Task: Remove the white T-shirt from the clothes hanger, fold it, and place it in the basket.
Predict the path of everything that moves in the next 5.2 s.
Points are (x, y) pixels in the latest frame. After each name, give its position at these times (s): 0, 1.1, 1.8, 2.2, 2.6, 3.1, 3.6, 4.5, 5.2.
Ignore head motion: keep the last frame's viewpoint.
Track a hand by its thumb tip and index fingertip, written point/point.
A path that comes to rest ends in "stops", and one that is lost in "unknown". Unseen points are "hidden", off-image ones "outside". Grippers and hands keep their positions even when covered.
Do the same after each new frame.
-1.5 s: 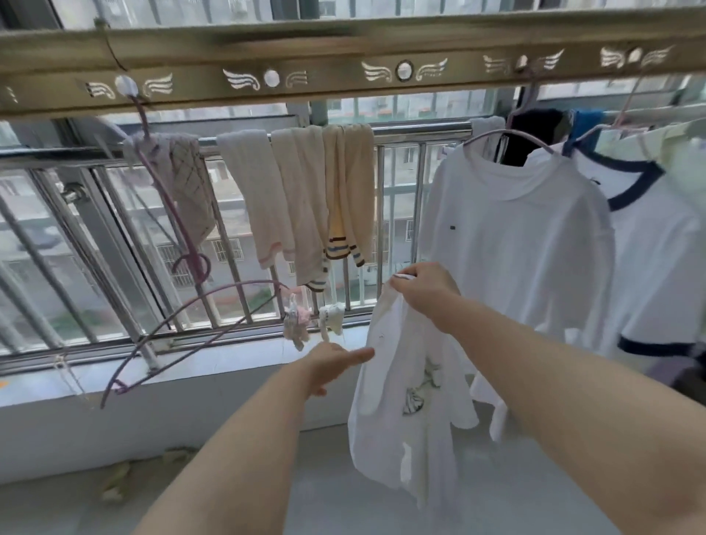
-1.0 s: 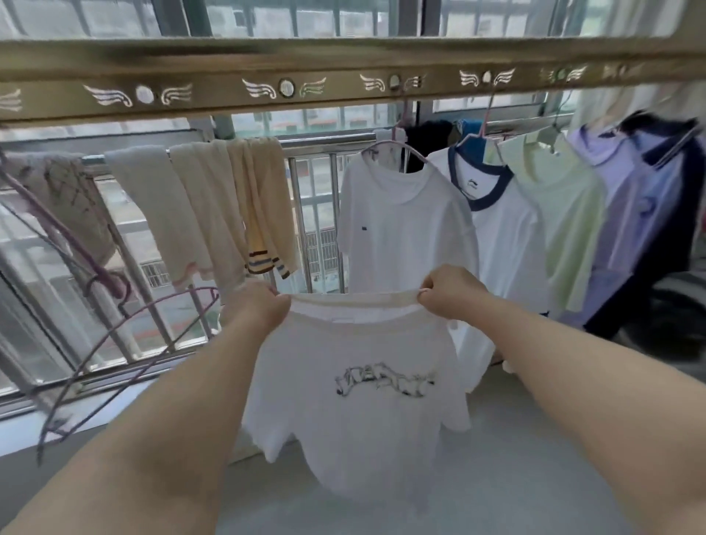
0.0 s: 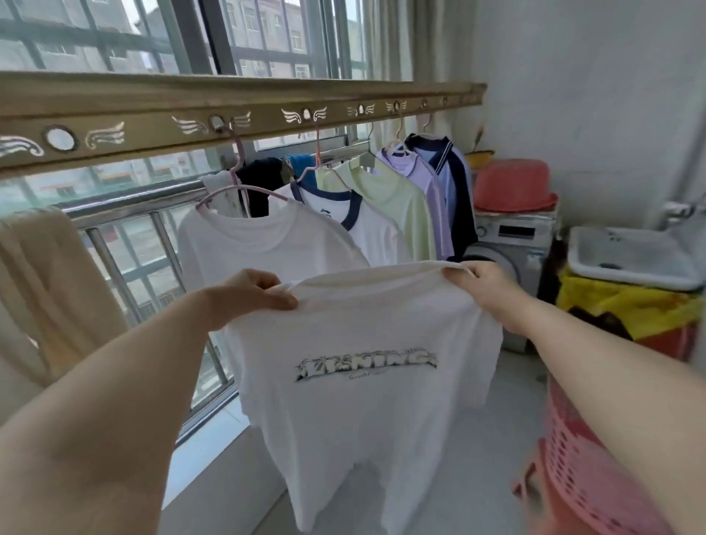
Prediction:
white T-shirt with printed lettering: (364, 381) (549, 403) (585, 353) (576, 373) (597, 356) (628, 334) (561, 339) (614, 308) (643, 322)
left hand: (302, 306)/(284, 305) (560, 277)/(557, 286) (605, 283)/(601, 275) (604, 299)/(630, 283) (564, 321)/(568, 310) (571, 307)/(560, 311) (557, 283)/(528, 275) (510, 270)/(504, 269) (549, 297)/(537, 316)
right hand: (440, 266)/(435, 280) (569, 270)/(567, 283) (609, 253)/(593, 251) (603, 315)/(599, 250) (631, 250)/(617, 253) (640, 233)/(622, 234) outside outside (705, 177)/outside

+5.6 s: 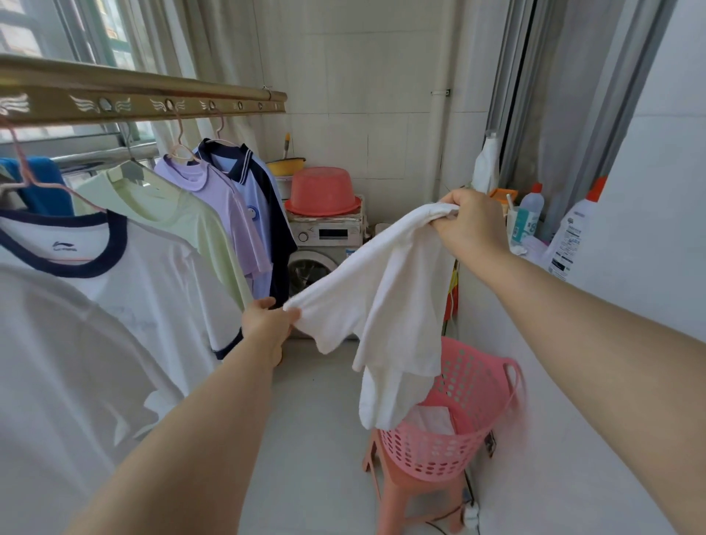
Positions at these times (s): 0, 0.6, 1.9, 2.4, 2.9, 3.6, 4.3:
white T-shirt with printed lettering: (392, 314) (401, 325) (414, 308) (448, 335) (425, 321) (387, 362) (383, 328)
left hand: (299, 313)/(277, 302) (381, 345)/(368, 340) (282, 233)/(295, 235) (412, 292)/(433, 284) (428, 249)/(421, 247) (375, 240)/(377, 247) (293, 219)/(304, 215)
right hand: (433, 206)/(436, 211) (423, 191)/(425, 201) (451, 169)/(450, 161) (439, 176)/(468, 204) (433, 204)/(446, 212) (365, 295)/(375, 262) (424, 221)/(418, 228)

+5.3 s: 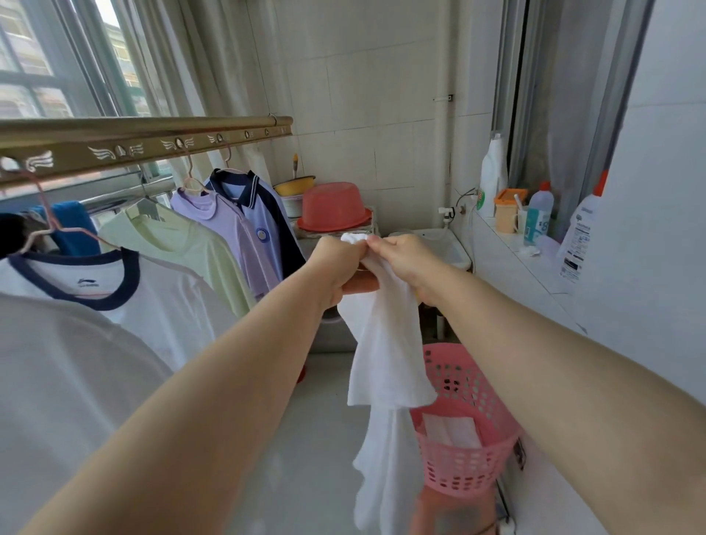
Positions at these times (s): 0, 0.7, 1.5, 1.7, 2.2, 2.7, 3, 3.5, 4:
white T-shirt with printed lettering: (388, 370) (384, 366) (395, 320) (433, 300) (473, 300) (507, 506) (503, 511) (455, 428) (468, 419)
left hand: (366, 244)/(368, 255) (383, 282)/(365, 268) (356, 215)/(339, 218) (383, 216)/(372, 221) (458, 246)/(458, 242) outside outside/(468, 534) (458, 383)/(455, 383) (450, 396)/(436, 433)
right hand: (364, 233)/(360, 252) (391, 277)/(366, 257) (470, 263)/(471, 264) (495, 246)/(499, 253) (569, 285)/(562, 279) (616, 515)/(603, 513) (529, 472)/(494, 480) (488, 474)/(480, 464) (490, 428)/(479, 431)

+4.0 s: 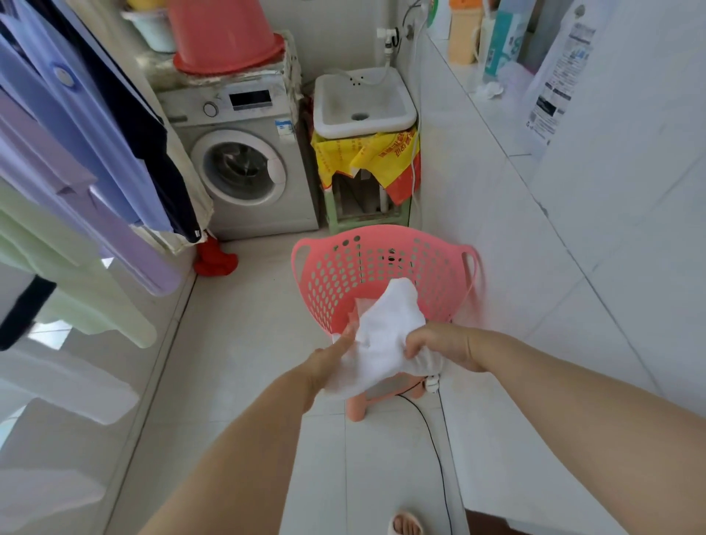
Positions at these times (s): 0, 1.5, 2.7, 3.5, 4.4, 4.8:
white T-shirt with printed lettering: (381, 340) (308, 286) (215, 193) (267, 112) (265, 180) (229, 254)
left hand: (357, 317)/(346, 350) (296, 229)/(288, 226) (203, 147)/(200, 118) (245, 250)/(235, 236) (84, 186)/(106, 190) (178, 114)/(202, 121)
right hand: (404, 357)/(395, 349) (385, 261)/(396, 256) (184, 19)/outside outside outside (204, 106)/(232, 132)

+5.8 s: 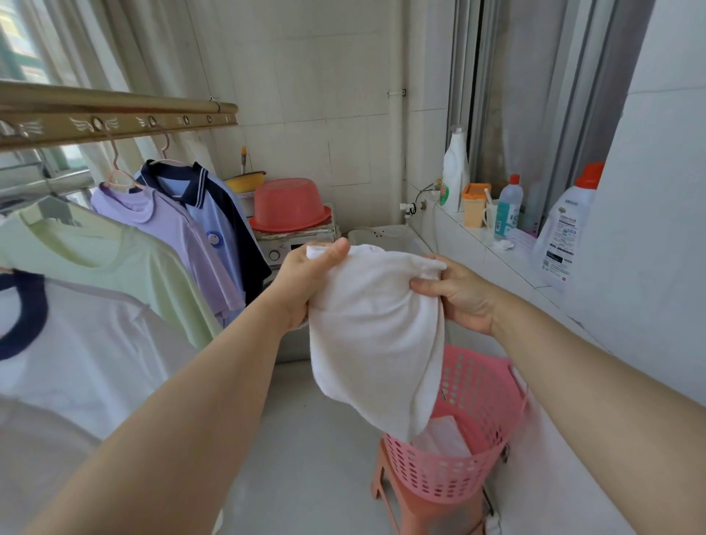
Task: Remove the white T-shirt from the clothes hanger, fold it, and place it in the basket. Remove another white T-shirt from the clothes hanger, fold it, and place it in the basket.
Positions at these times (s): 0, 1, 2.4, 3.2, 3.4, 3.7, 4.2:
white T-shirt with printed lettering: (375, 336) (354, 324) (394, 350) (443, 399) (443, 399) (440, 394) (435, 408)
left hand: (348, 243)/(348, 252) (280, 284)/(313, 329) (367, 334)/(362, 340) (422, 404)/(408, 400) (423, 410)/(395, 402) (410, 406)/(408, 408) (369, 390)/(371, 391)
right hand: (406, 284)/(401, 264) (383, 271)/(373, 271) (415, 333)/(411, 350) (484, 408)/(480, 406) (489, 416)/(488, 418) (468, 406)/(463, 410) (415, 392)/(408, 394)

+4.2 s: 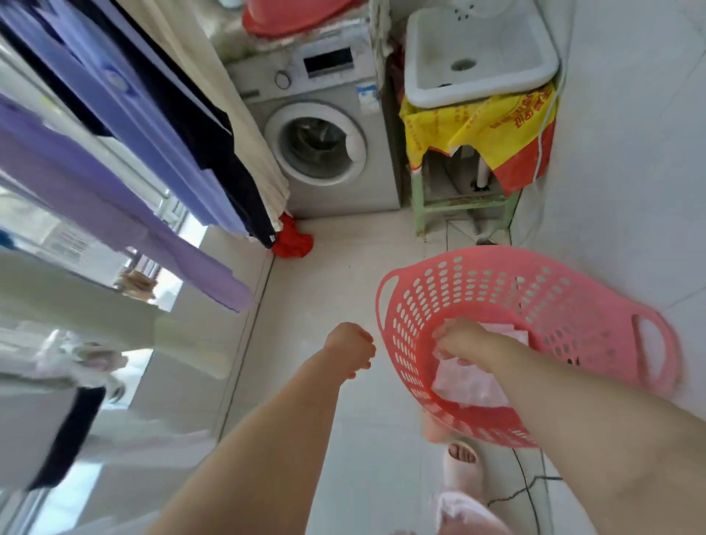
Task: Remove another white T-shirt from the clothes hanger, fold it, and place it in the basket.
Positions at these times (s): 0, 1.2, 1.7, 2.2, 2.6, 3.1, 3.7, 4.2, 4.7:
left hand: (367, 351)/(373, 345) outside unknown

